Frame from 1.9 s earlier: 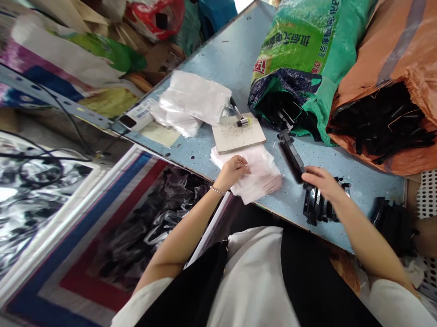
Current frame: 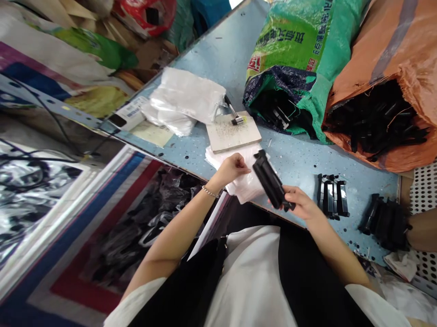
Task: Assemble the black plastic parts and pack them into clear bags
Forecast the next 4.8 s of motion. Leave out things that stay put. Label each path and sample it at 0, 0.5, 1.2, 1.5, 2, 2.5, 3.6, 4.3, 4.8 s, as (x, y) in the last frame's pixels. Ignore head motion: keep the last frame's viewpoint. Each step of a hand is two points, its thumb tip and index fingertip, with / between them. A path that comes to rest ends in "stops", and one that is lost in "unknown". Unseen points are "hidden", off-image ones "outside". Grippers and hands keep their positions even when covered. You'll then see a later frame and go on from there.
black plastic part pair: (270, 181) (263, 188) (212, 214) hidden hidden hidden hidden hidden hidden
black plastic part pair: (325, 195) (325, 195) (325, 195) (325, 195) (300, 186) (263, 182) (254, 190) hidden hidden
black plastic part pair: (341, 197) (341, 197) (341, 197) (341, 197) (341, 197) (341, 197) (341, 197) (312, 188) (275, 186)
small clear plastic bag: (246, 175) (246, 173) (202, 190) hidden hidden hidden hidden hidden hidden
left hand: (249, 170)/(241, 165) (233, 162)/(242, 164) (210, 216)/(220, 201) (201, 181)/(203, 176) (252, 170)/(246, 170) (242, 169)/(245, 167) (243, 222)/(254, 209) (251, 172)/(251, 177) (247, 170)/(240, 165)
right hand: (286, 194)/(274, 194) (272, 195)/(258, 197) (297, 208)/(293, 193) (315, 202)/(325, 191) (302, 201)/(296, 199) (274, 187)/(259, 190) (275, 226)/(268, 203) (311, 200)/(311, 191) (283, 194)/(274, 195)

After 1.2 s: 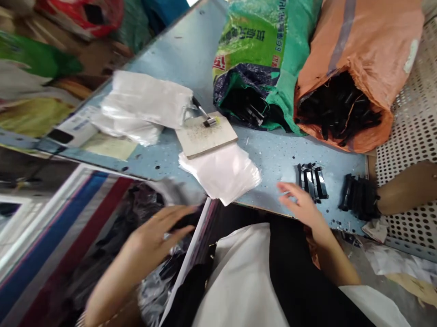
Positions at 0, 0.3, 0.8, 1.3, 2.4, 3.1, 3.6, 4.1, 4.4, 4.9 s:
black plastic part pair: (305, 180) (305, 180) (275, 175) (239, 177) (220, 180) hidden hidden hidden hidden hidden
black plastic part pair: (319, 182) (319, 182) (319, 182) (319, 182) (319, 182) (290, 176) (251, 178) (234, 179) (235, 170) (160, 224)
small clear plastic bag: hidden hidden hidden hidden hidden (231, 170) (227, 173) (229, 171) (240, 167) (152, 213)
left hand: (189, 223)/(198, 205) (176, 188)/(178, 183) (231, 169)/(225, 170) (221, 169)/(224, 167) (226, 221)/(235, 206) (230, 171)/(231, 176) (226, 170)/(218, 165) (215, 165)/(223, 163) (238, 198)/(254, 182) (171, 221)/(173, 220)
right hand: (279, 197)/(274, 185) (298, 190)/(305, 178) (284, 191)/(279, 190) (257, 182)/(242, 188) (259, 219)/(250, 198) (292, 189)/(292, 181) (264, 187)/(256, 190) (250, 182)/(237, 192) (250, 178)/(243, 186) (259, 198)/(255, 193)

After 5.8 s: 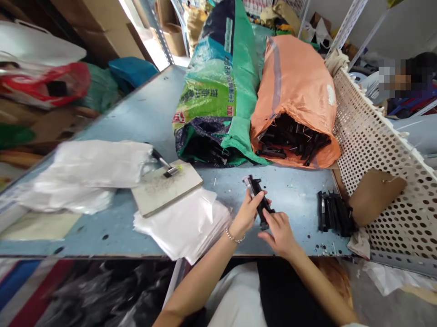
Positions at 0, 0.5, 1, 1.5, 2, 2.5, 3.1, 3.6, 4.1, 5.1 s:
black plastic part pair: (258, 200) (262, 214) (252, 221) (250, 221) (281, 235) stops
black plastic part pair: hidden hidden hidden hidden (258, 202) (247, 213) (270, 236) stops
black plastic part pair: hidden hidden hidden hidden hidden hidden hidden (251, 207) (246, 220) (247, 224)
left hand: (263, 192)/(261, 188) (267, 221)/(256, 201) (258, 207)/(257, 210) (247, 213)/(247, 204) (264, 205)/(263, 194) (251, 201)/(250, 201) (242, 213)/(238, 201) (258, 206)/(250, 191) (251, 214)/(245, 198) (241, 216)/(239, 202)
right hand: (265, 231)/(263, 214) (270, 205)/(267, 218) (250, 255)/(260, 245) (276, 156)/(276, 148) (268, 199)/(268, 194) (242, 250)/(252, 241) (311, 152)/(305, 154) (270, 224)/(263, 211) (261, 201)/(260, 218) (306, 153)/(307, 152)

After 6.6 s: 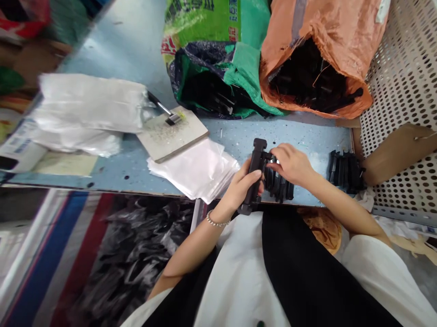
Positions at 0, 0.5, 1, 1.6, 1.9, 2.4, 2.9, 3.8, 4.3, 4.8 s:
black plastic part pair: (255, 174) (249, 170) (248, 170) (253, 163) stops
black plastic part pair: hidden hidden hidden (308, 127) (259, 154) (258, 165) (239, 167) (236, 166) (229, 183) (221, 180)
left hand: (262, 172)/(262, 160) (250, 162)/(255, 163) (242, 166)/(240, 155) (268, 160)/(270, 153) (265, 151)/(263, 131) (259, 170)/(252, 155) (238, 157)/(234, 152) (204, 176)/(203, 181) (197, 174)/(185, 171) (194, 172)/(196, 171)
right hand: (264, 161)/(273, 165) (250, 201)/(260, 197) (333, 89)/(322, 99) (329, 130)/(326, 128) (268, 192)/(265, 203) (267, 154)/(265, 165) (255, 188)/(261, 187) (245, 182)/(244, 181) (240, 186)/(231, 199) (238, 184)/(229, 200)

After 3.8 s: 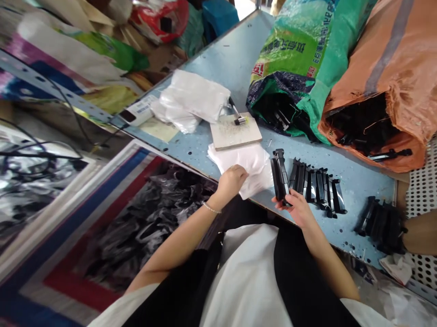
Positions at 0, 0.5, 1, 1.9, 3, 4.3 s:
black plastic part pair: (298, 177) (298, 177) (298, 177) (298, 177) (260, 189) (263, 185)
black plastic part pair: (280, 178) (267, 190) (262, 185) (231, 191) hidden hidden
small clear plastic bag: (247, 167) (245, 170) (244, 167) (235, 187) hidden hidden
small clear plastic bag: hidden hidden hidden hidden (246, 169) (264, 174)
left hand: (246, 176)/(244, 179) (244, 172)/(236, 166) (243, 169)/(243, 169) (227, 222)/(235, 220) (246, 171)/(238, 165) (241, 206)/(258, 193)
right hand: (285, 195)/(281, 194) (276, 197)/(264, 205) (275, 194)/(262, 206) (230, 248)/(228, 220) (276, 199)/(262, 207) (266, 196)/(259, 199)

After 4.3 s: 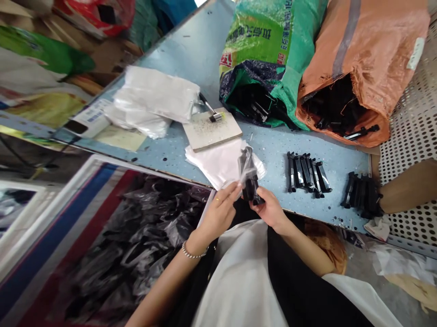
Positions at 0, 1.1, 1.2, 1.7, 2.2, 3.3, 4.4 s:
black plastic part pair: (311, 174) (311, 174) (311, 174) (311, 174) (311, 174) (281, 167) (237, 172)
black plastic part pair: (296, 171) (283, 167) (281, 167) (250, 168) (254, 177) hidden hidden
small clear plastic bag: hidden (236, 166) (235, 165) (245, 159) (252, 166) hidden hidden
left hand: (231, 202)/(245, 186) (233, 160)/(229, 161) (229, 158)/(226, 157) (236, 180)/(247, 168) (226, 182)/(239, 177) (233, 176)/(233, 171) (235, 188)/(247, 177)
right hand: (255, 187)/(248, 192) (291, 180)/(296, 172) (283, 181)/(286, 175) (257, 175)/(247, 181) (264, 183)/(253, 188) (289, 177)/(281, 180) (253, 184)/(251, 182)

